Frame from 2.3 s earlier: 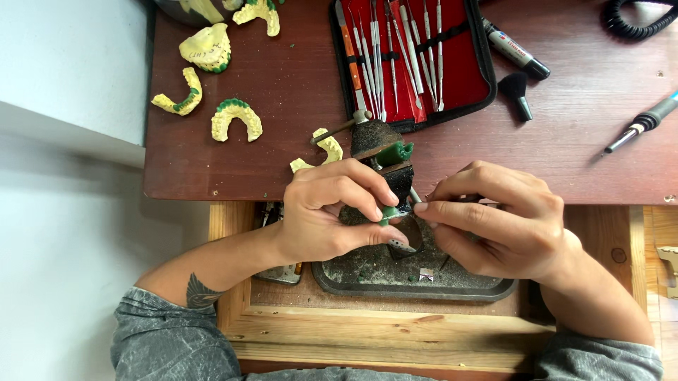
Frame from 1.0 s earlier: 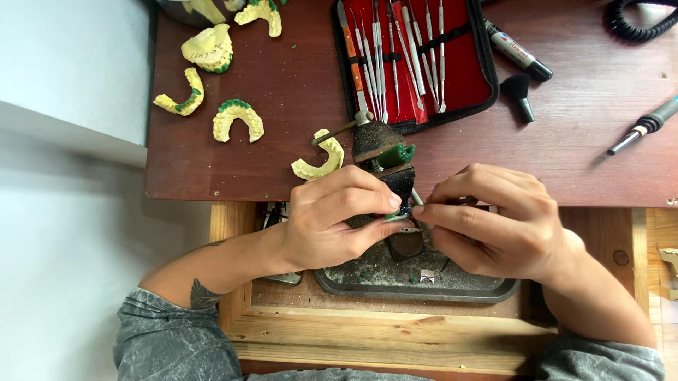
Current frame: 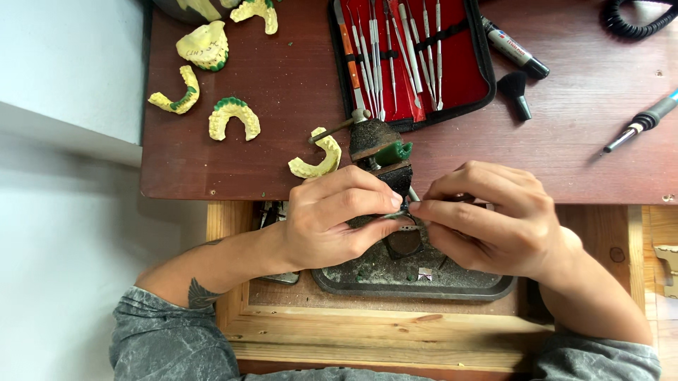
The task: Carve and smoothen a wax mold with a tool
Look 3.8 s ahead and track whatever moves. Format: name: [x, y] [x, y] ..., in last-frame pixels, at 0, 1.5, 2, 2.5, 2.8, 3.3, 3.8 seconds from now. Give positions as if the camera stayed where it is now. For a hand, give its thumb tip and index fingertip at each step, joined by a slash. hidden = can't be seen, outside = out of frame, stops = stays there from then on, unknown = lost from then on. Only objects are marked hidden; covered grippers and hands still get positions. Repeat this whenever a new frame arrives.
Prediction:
thin metal needle file: [405, 212] [402, 212] [403, 212] [424, 209] [407, 210] stops
right hand: [425, 207]/[417, 205] [424, 207]/[412, 205] [425, 204]/[412, 204] [453, 194]/[436, 203] [431, 203]/[418, 203] [439, 204]/[424, 208] [438, 205]/[426, 209]

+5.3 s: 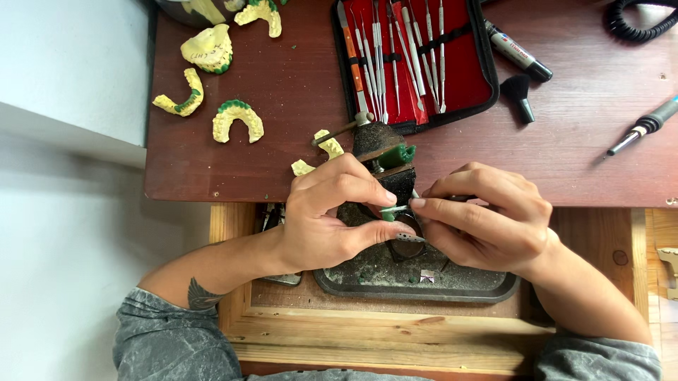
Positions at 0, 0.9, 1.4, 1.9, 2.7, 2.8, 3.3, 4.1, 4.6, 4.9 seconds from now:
thin metal needle file: [405, 207] [406, 205] [414, 209] [405, 212] [403, 212] [405, 210] [408, 203] [502, 128] [552, 226] [475, 223]
left hand: [407, 234]/[388, 202] [402, 244]/[383, 183] [390, 244]/[380, 181] [407, 234]/[387, 197] [405, 232]/[384, 197] [407, 233]/[384, 197] [405, 243]/[389, 198] [399, 235]/[390, 230] [426, 301]/[420, 293] [410, 271]/[418, 282]
right hand: [425, 202]/[415, 203] [424, 205]/[417, 202] [434, 205]/[424, 205] [427, 210]/[416, 208] [423, 213]/[415, 209] [427, 213]/[418, 206] [427, 204]/[419, 200] [507, 132]/[503, 126] [543, 243]/[598, 252] [472, 238]/[477, 223]

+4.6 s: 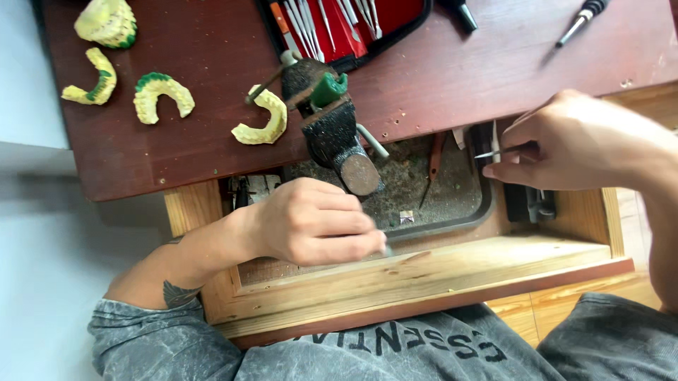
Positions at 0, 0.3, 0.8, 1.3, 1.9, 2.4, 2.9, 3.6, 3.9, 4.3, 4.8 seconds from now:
small green wax piece: hidden hidden hidden [364, 178] [350, 161] [348, 162] [349, 160] [349, 159] [348, 158] [347, 156] [351, 162]
thin metal needle file: [503, 151] [438, 168] [412, 175] [423, 179] [388, 128] [372, 145] [369, 144] [358, 149] [361, 145] [373, 145] [378, 148]
left hand: [383, 244]/[377, 237] [373, 222]/[383, 232] [376, 267]/[386, 265] [365, 188]/[360, 174] [345, 173]/[339, 158] [348, 174]/[334, 157] [342, 174]/[330, 159] [342, 174]/[323, 148] [341, 174]/[322, 151] [344, 171]/[330, 158] [351, 176]/[330, 139]
right hand: [497, 171]/[546, 167] [437, 182]/[440, 168] [416, 185]/[422, 176] [369, 176]/[375, 178] [406, 126]/[390, 104] [385, 142]/[381, 134] [382, 140]/[376, 134] [379, 144]/[366, 140] [385, 140]/[373, 137] [392, 137]/[380, 137] [394, 128]/[387, 135]

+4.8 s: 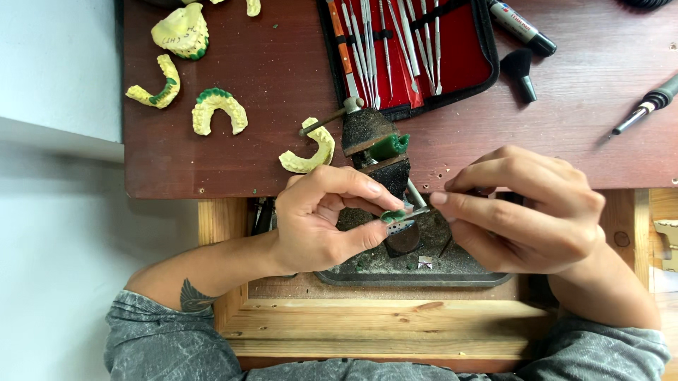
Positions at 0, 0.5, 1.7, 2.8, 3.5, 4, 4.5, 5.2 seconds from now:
small green wax piece: [393, 216] [391, 219] [385, 213] [389, 217] [390, 224] [382, 230] stops
thin metal needle file: [426, 210] [415, 208] [413, 205] [435, 200] [422, 212] [425, 206] [421, 215] [446, 194]
left hand: [390, 229]/[375, 190] [391, 230]/[375, 190] [386, 226]/[366, 187] [393, 229]/[379, 213] [379, 230]/[377, 226] [384, 249]/[370, 232] [390, 245]/[367, 215] [386, 243]/[370, 230]
right hand: [446, 193]/[437, 198] [436, 203]/[425, 199] [436, 208]/[427, 202] [453, 190]/[445, 191] [441, 201]/[427, 203] [442, 193]/[432, 196] [445, 202]/[428, 205] [437, 208]/[413, 207]

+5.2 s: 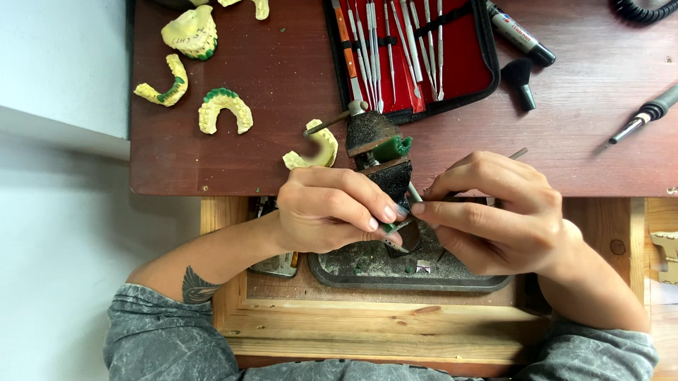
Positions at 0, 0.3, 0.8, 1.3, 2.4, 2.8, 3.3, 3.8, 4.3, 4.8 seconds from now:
thin metal needle file: [450, 195] [452, 194] [451, 198] [459, 202] [458, 204] [463, 206] [457, 207] [453, 207] [477, 192] [476, 199]
left hand: [390, 242]/[375, 229] [384, 238]/[376, 232] [380, 232]/[377, 230] [382, 235]/[376, 231] [383, 233]/[376, 230] [385, 234]/[378, 229] [385, 236]/[377, 230] [389, 241]/[374, 231] [381, 230]/[385, 224] [393, 230]/[378, 219]
right hand: [441, 209]/[418, 207] [445, 205]/[420, 208] [435, 210]/[416, 211] [440, 213]/[424, 213] [436, 213]/[421, 211] [437, 220]/[425, 213] [437, 223]/[421, 210] [433, 209]/[418, 209] [455, 192]/[442, 194] [452, 201]/[435, 201]

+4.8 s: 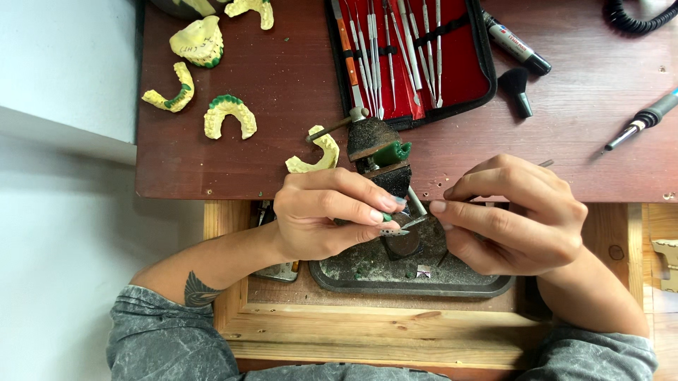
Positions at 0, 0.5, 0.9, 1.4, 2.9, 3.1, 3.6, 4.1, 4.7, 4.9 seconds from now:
small green wax piece: [386, 217] [392, 225] [395, 232] hidden hidden hidden [316, 212] [418, 300] [429, 288] [433, 291]
thin metal needle file: [469, 198] [459, 200] [463, 205] [424, 291] [454, 301] [454, 301] [454, 301] hidden hidden hidden
yellow horseshoe dental cast: [327, 161] [327, 161] [327, 161] [327, 161] [325, 149] [326, 152] [323, 222] [433, 314] [451, 297] [452, 297]
left hand: [393, 232]/[378, 221] [386, 234]/[381, 225] [392, 243]/[381, 232] [377, 230]/[386, 226] [333, 164]/[326, 168] [329, 170]/[327, 170] [318, 234]/[314, 205] [405, 326]/[404, 304] [423, 316]/[418, 310] [420, 313]/[421, 312]
right hand: [449, 203]/[434, 203] [441, 212]/[424, 210] [439, 211]/[429, 209] [435, 278]/[443, 280] [394, 307]/[391, 302] [396, 306]/[393, 302] [405, 327]/[391, 307] [440, 297]/[431, 258] [457, 282]/[440, 244] [453, 281]/[441, 246]

